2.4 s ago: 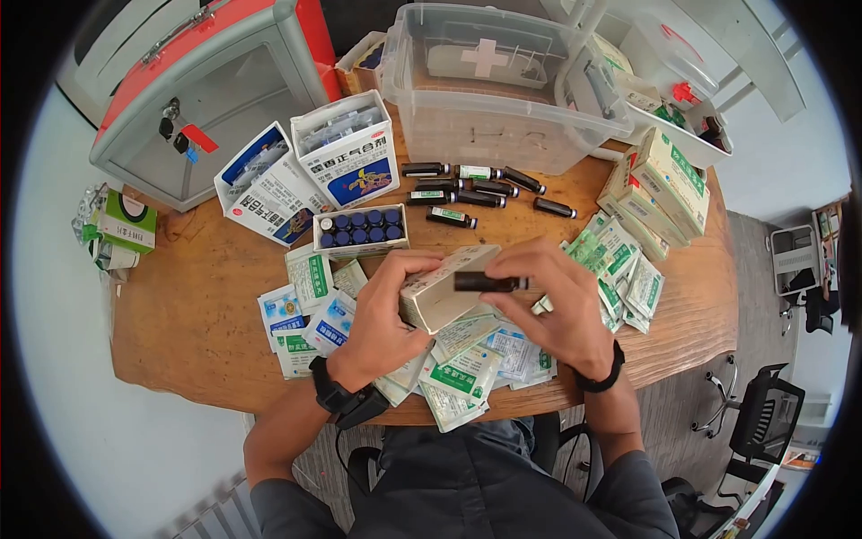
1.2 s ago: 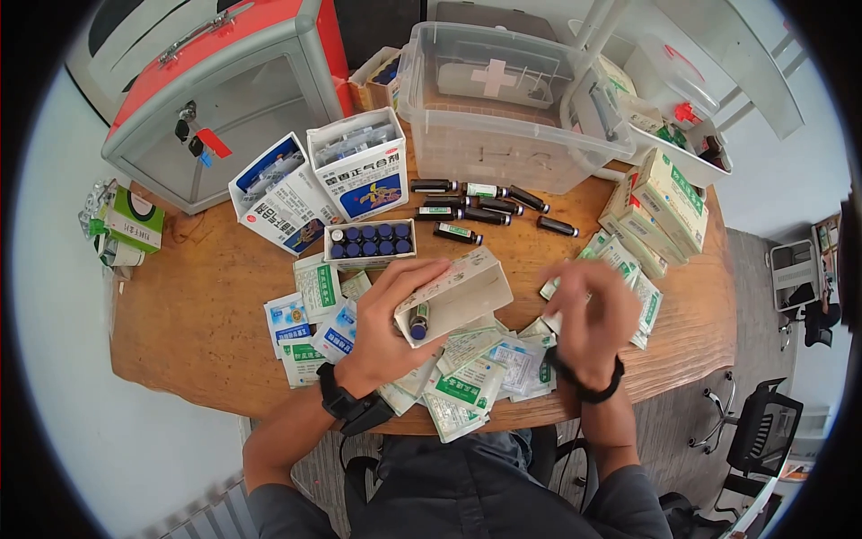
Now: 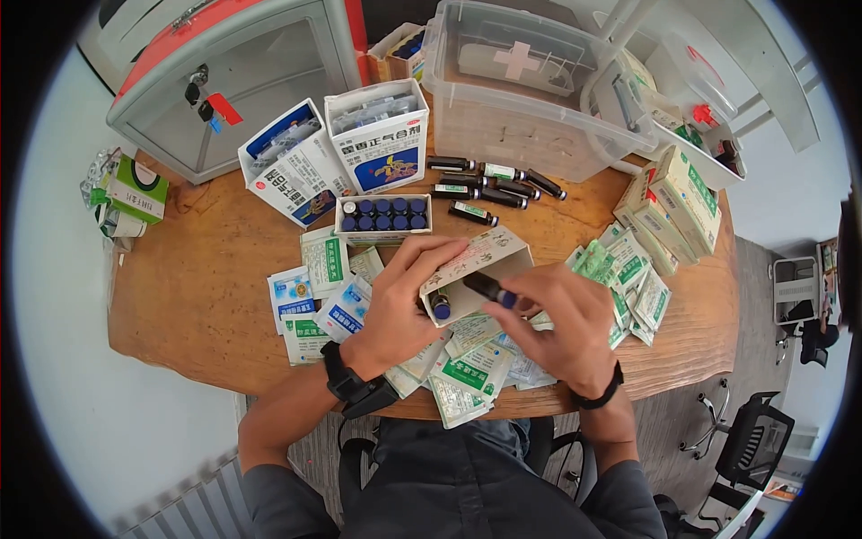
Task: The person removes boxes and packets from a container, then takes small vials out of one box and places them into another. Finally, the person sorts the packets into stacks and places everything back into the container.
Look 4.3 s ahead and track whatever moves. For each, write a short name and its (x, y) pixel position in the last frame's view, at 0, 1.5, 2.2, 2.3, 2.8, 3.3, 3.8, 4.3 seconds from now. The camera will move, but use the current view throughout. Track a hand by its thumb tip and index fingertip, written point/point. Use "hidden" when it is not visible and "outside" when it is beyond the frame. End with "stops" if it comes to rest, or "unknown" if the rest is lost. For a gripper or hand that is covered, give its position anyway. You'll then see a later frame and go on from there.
open cardboard vial box: (474, 274) (468, 275) (466, 271) (465, 270) (467, 268) (441, 261) (445, 263) (448, 264)
brown vial with blue cap: (440, 306) (433, 302) (432, 300) (432, 300) (435, 304) (407, 301) (413, 300) (414, 301)
brown vial with blue cap: (489, 288) (424, 287) (423, 286) (423, 286) (424, 291) (394, 289) (400, 286) (401, 288)
brown vial with blue cap: (504, 198) (504, 198) (508, 216) (527, 198) (452, 287) (424, 283) (430, 283) (433, 283)
brown vial with blue cap: (473, 213) (473, 213) (473, 213) (473, 213) hidden hidden hidden (508, 211)
left hand: (468, 304)/(468, 240) (461, 299)/(457, 243) (457, 296)/(453, 240) (457, 294)/(452, 240) (459, 295)/(453, 240) (440, 287)/(426, 234) stops
right hand: (493, 306)/(512, 284) (517, 229)/(514, 201) (519, 227)/(527, 213) (532, 218)/(544, 203) (468, 304)/(473, 282) (548, 231)/(546, 211) (481, 274)/(483, 255) (534, 228)/(539, 214)

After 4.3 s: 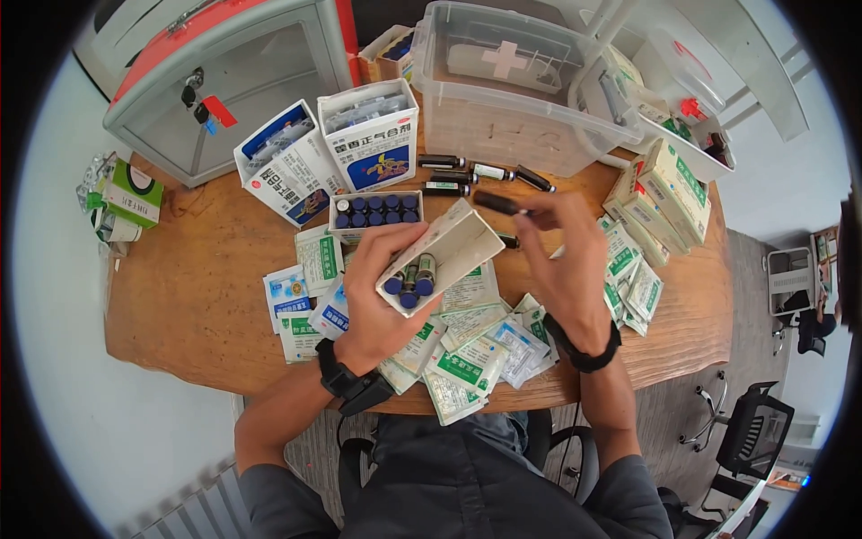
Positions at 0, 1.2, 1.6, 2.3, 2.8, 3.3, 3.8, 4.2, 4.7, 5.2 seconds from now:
brown vial with blue cap: (408, 295) (426, 306) (395, 294) (398, 294) (413, 301) (417, 304) stops
brown vial with blue cap: (395, 283) (413, 295) (379, 282) (383, 281) (399, 288) (405, 289) (411, 287) stops
brown vial with blue cap: (426, 276) (442, 293) (411, 279) (415, 278) (430, 287) (434, 290) stops
brown vial with blue cap: (497, 203) (429, 281) (397, 265) (401, 264) (418, 274) (423, 277) stops
brown vial with blue cap: (508, 241) (508, 241) (508, 241) (508, 241) (503, 202) (511, 208) (531, 246) (488, 271) (453, 275) (452, 274)
brown vial with blue cap: (535, 179) (535, 179) (535, 179) (535, 179) (535, 179) (535, 179) (535, 179) (535, 179) (535, 179) (540, 253)
green and white sachet: (466, 364) (466, 364) (453, 362) (471, 336) (477, 332) stops
green and white sachet: (457, 400) (457, 400) (444, 399) (466, 364) stops
left hand: (436, 280)/(424, 230) (447, 287)/(436, 235) (424, 273)/(404, 219) (431, 275)/(412, 222) (438, 285)/(426, 232) (447, 292)/(437, 236) stops
right hand: (523, 220)/(528, 206) (477, 302)/(467, 279) (447, 419)/(436, 381) (475, 364)/(434, 322) (517, 234)/(513, 198) (524, 223)/(528, 207) (532, 248)/(558, 230) (480, 298)/(505, 269) (465, 294)/(468, 276) (530, 247)/(536, 226)

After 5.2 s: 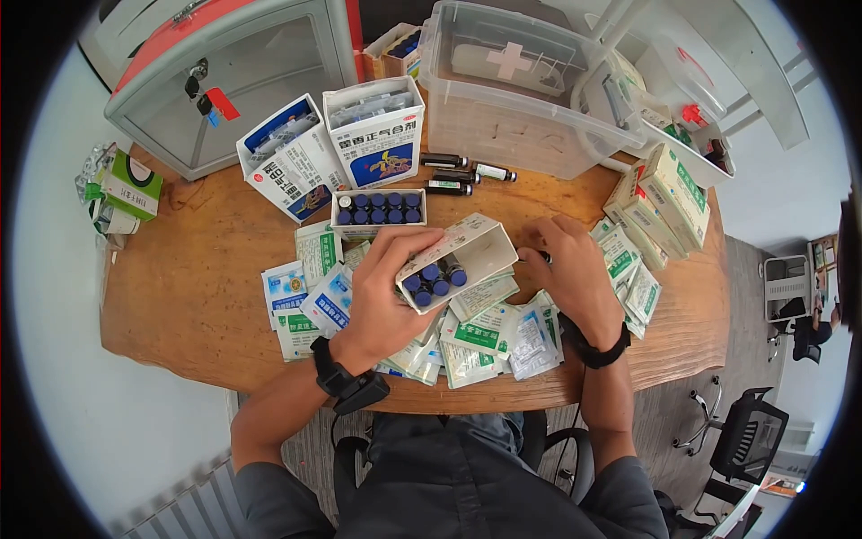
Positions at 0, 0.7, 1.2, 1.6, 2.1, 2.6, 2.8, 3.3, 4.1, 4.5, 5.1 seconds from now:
brown vial with blue cap: (423, 298) (426, 297) (427, 297) (433, 296) (436, 294) (435, 293) (435, 294) (433, 299) (431, 290) (439, 296) (442, 296)
brown vial with blue cap: (412, 283) (416, 282) (418, 282) (425, 280) (428, 280) (426, 278) (427, 278) (422, 283) (423, 274) (433, 282) (437, 278)
brown vial with blue cap: (440, 287) (444, 286) (446, 286) (450, 286) (454, 285) (452, 284) (454, 285) (450, 289) (448, 280) (456, 287) (458, 286)
brown vial with blue cap: (430, 272) (434, 272) (437, 271) (442, 270) (445, 271) (443, 269) (445, 269) (438, 278) (441, 264) (451, 274) (455, 269)
brown vial with blue cap: (541, 253) (553, 204) (488, 256) (468, 260) (461, 263) (460, 262) (460, 261) hidden hidden hidden hidden
right hand: (531, 247)/(537, 227) (555, 221)/(573, 205) (488, 278)/(503, 253) (478, 279)/(482, 261) (475, 282)/(473, 261) (477, 285)/(473, 263) (471, 284)/(470, 261) (473, 302)/(453, 272) (493, 299)/(485, 262) (499, 297)/(488, 264) (487, 281)/(482, 255)

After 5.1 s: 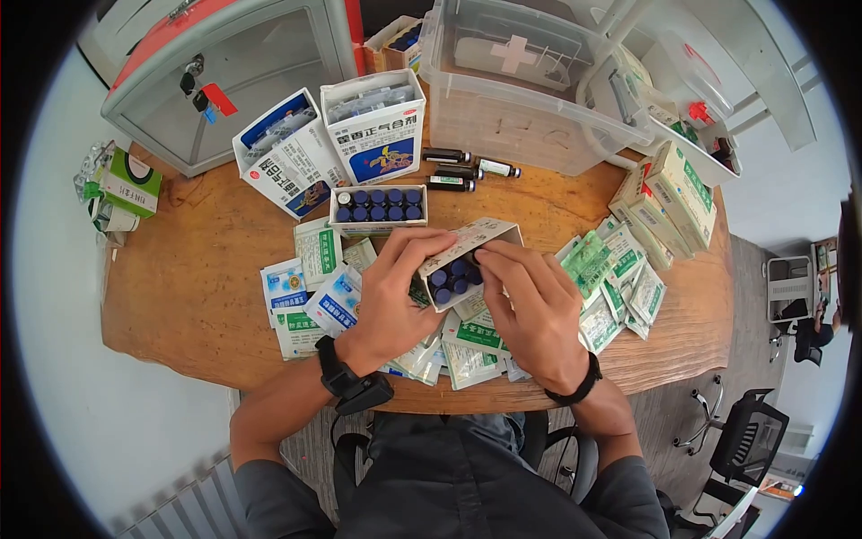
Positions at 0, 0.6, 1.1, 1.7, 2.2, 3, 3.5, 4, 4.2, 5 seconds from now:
open cardboard vial box: (469, 261) (460, 260) (457, 259) (460, 260) (460, 257) (451, 256) (445, 264) (436, 260) stops
brown vial with blue cap: (443, 295) (437, 294) (426, 289) (426, 286) (429, 285) (421, 293) (408, 298) (399, 294) stops
brown vial with blue cap: (438, 278) (428, 278) (417, 271) (418, 270) (420, 268) (410, 277) (397, 282) (390, 276) stops
brown vial with blue cap: (459, 286) (454, 284) (445, 278) (445, 277) (446, 275) (439, 282) (426, 288) (417, 283) stops
brown vial with blue cap: (457, 268) (444, 269) (436, 261) (436, 259) (438, 257) (429, 266) (416, 272) (408, 265) stops
brown vial with blue cap: (474, 275) (468, 272) (462, 269) (463, 268) (464, 266) (458, 272) (445, 279) (435, 273) stops
brown vial with blue cap: hidden (460, 264) (454, 252) (456, 249) (460, 246) (454, 255) (440, 260) (431, 255) stops
brown vial with blue cap: (498, 168) (498, 168) (498, 168) (490, 167) (512, 187) (471, 251) (462, 263) stops
brown vial with blue cap: (451, 182) (451, 182) (451, 182) (451, 182) (451, 182) (451, 182) (451, 182) (451, 182) (451, 182) (487, 203)
left hand: (455, 289)/(452, 239) (453, 288)/(446, 237) (453, 287)/(441, 238) (454, 286)/(444, 240) (453, 280)/(439, 238) (449, 283)/(436, 233) (446, 291)/(430, 240) stops
right hand: (489, 281)/(484, 255) (475, 280)/(466, 252) (490, 277)/(479, 260) (506, 200)/(502, 161) (523, 196)/(535, 183) (481, 269)/(486, 250) (516, 225)/(516, 201) (474, 212)/(466, 181) (471, 210)/(470, 182) (498, 210)/(496, 198)

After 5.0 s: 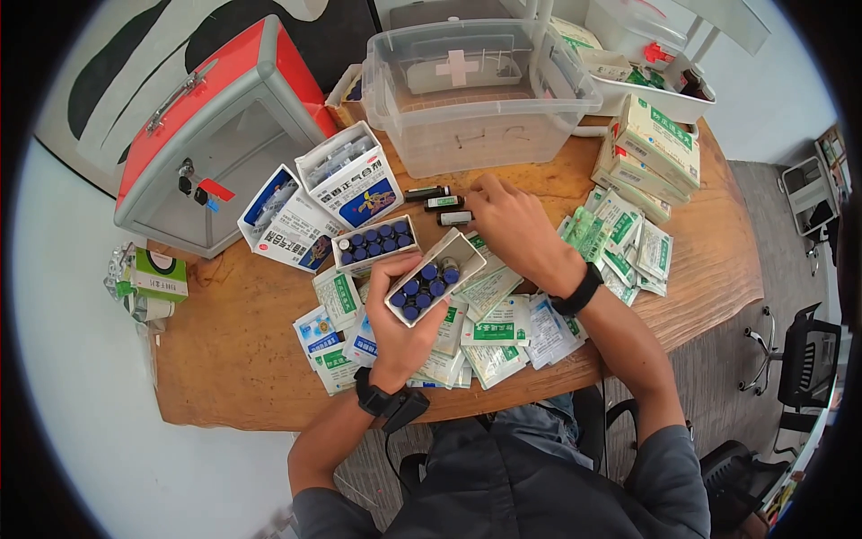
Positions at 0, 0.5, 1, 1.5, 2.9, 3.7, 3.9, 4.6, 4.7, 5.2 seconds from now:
brown vial with blue cap: (409, 313) (422, 312) (434, 311) (430, 311) (431, 311) (410, 307) (412, 308) (421, 310) stops
brown vial with blue cap: (397, 299) (410, 301) (420, 300) (417, 300) (418, 301) (395, 295) (397, 296) (408, 298) stops
brown vial with blue cap: (423, 300) (435, 300) (446, 297) (443, 298) (442, 297) (422, 292) (423, 294) (432, 294) stops
brown vial with blue cap: (411, 287) (422, 288) (433, 288) (430, 287) (431, 288) (408, 279) (409, 281) (420, 284) stops
brown vial with blue cap: (436, 287) (449, 286) (458, 285) (457, 285) (453, 285) (433, 277) (435, 278) (445, 280) stops
brown vial with blue cap: (455, 217) (473, 248) (453, 257) (445, 257) hidden (418, 254) (422, 255) (432, 255) stops
brown vial with blue cap: (444, 202) (444, 202) (444, 202) (444, 202) (444, 202) hidden hidden (471, 248) (460, 250) (456, 253)
right hand: (481, 216)/(476, 206) (483, 268)/(491, 239) (468, 265)/(472, 252) (470, 273)/(463, 256) (452, 285)/(460, 252) (477, 248)/(463, 226) (481, 247)/(470, 229) (491, 256)/(498, 236) (479, 263)/(478, 242) (461, 279)/(451, 235)

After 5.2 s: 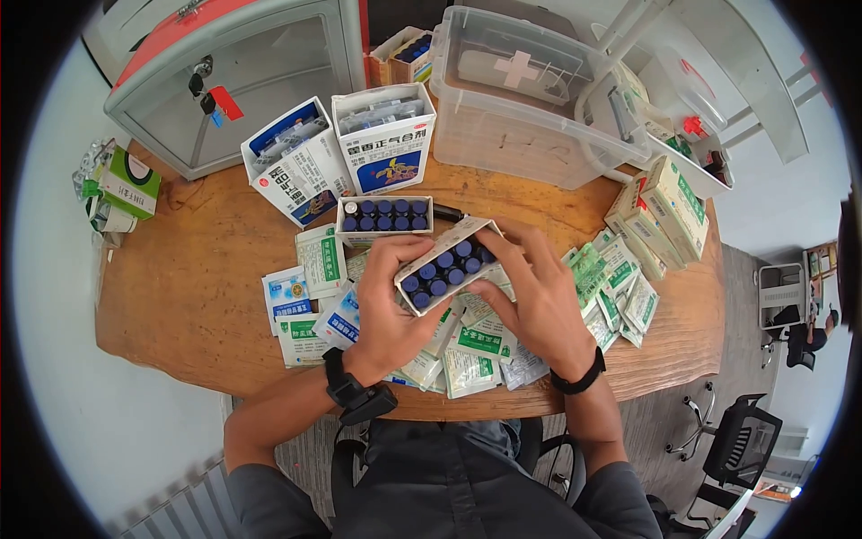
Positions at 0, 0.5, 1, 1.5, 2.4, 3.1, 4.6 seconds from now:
open cardboard vial box: (447, 265) (453, 268) (451, 266) (424, 261) (451, 267) (455, 269) (490, 245)
brown vial with blue cap: (420, 300) (427, 304) (418, 304) (392, 300) (418, 299) (424, 294) (452, 250)
brown vial with blue cap: (411, 283) (418, 289) (409, 289) (378, 284) (408, 282) (417, 277) (451, 231)
brown vial with blue cap: (438, 287) (445, 292) (435, 292) (408, 286) (435, 287) (442, 285) (473, 251)
brown vial with blue cap: (428, 271) (437, 277) (426, 277) (394, 268) (426, 271) (434, 268) (471, 230)
brown vial with blue cap: (455, 276) (462, 281) (454, 280) (425, 271) (453, 276) (460, 275) (493, 250)
brown vial with blue cap: (446, 260) (457, 265) (444, 264) (411, 253) (444, 259) (454, 257) (492, 229)
brown vial with blue cap: (473, 265) (478, 272) (471, 269) (442, 256) (469, 266) (477, 267) (512, 250)
brown vial with blue cap: (463, 249) (473, 255) (461, 252) (429, 237) (461, 249) (472, 248) (511, 230)
brown vial with blue cap: (485, 255) (489, 262) (487, 257) (459, 238) (481, 256) (487, 257) (522, 248)
brown vial with blue cap: (450, 213) (450, 213) (450, 213) (474, 219) (517, 231) (509, 241) (528, 231)
left hand: (451, 289)/(426, 248) (451, 292)/(435, 250) (451, 291)/(428, 248) (440, 283)/(411, 245) (453, 290)/(432, 253) (455, 291)/(437, 253) (433, 281)/(408, 237)
right hand: (475, 283)/(482, 234) (472, 292)/(484, 246) (472, 290)/(495, 232) (477, 244)/(470, 214) (526, 226)/(528, 210) (518, 249)/(535, 240) (501, 270)/(517, 218)

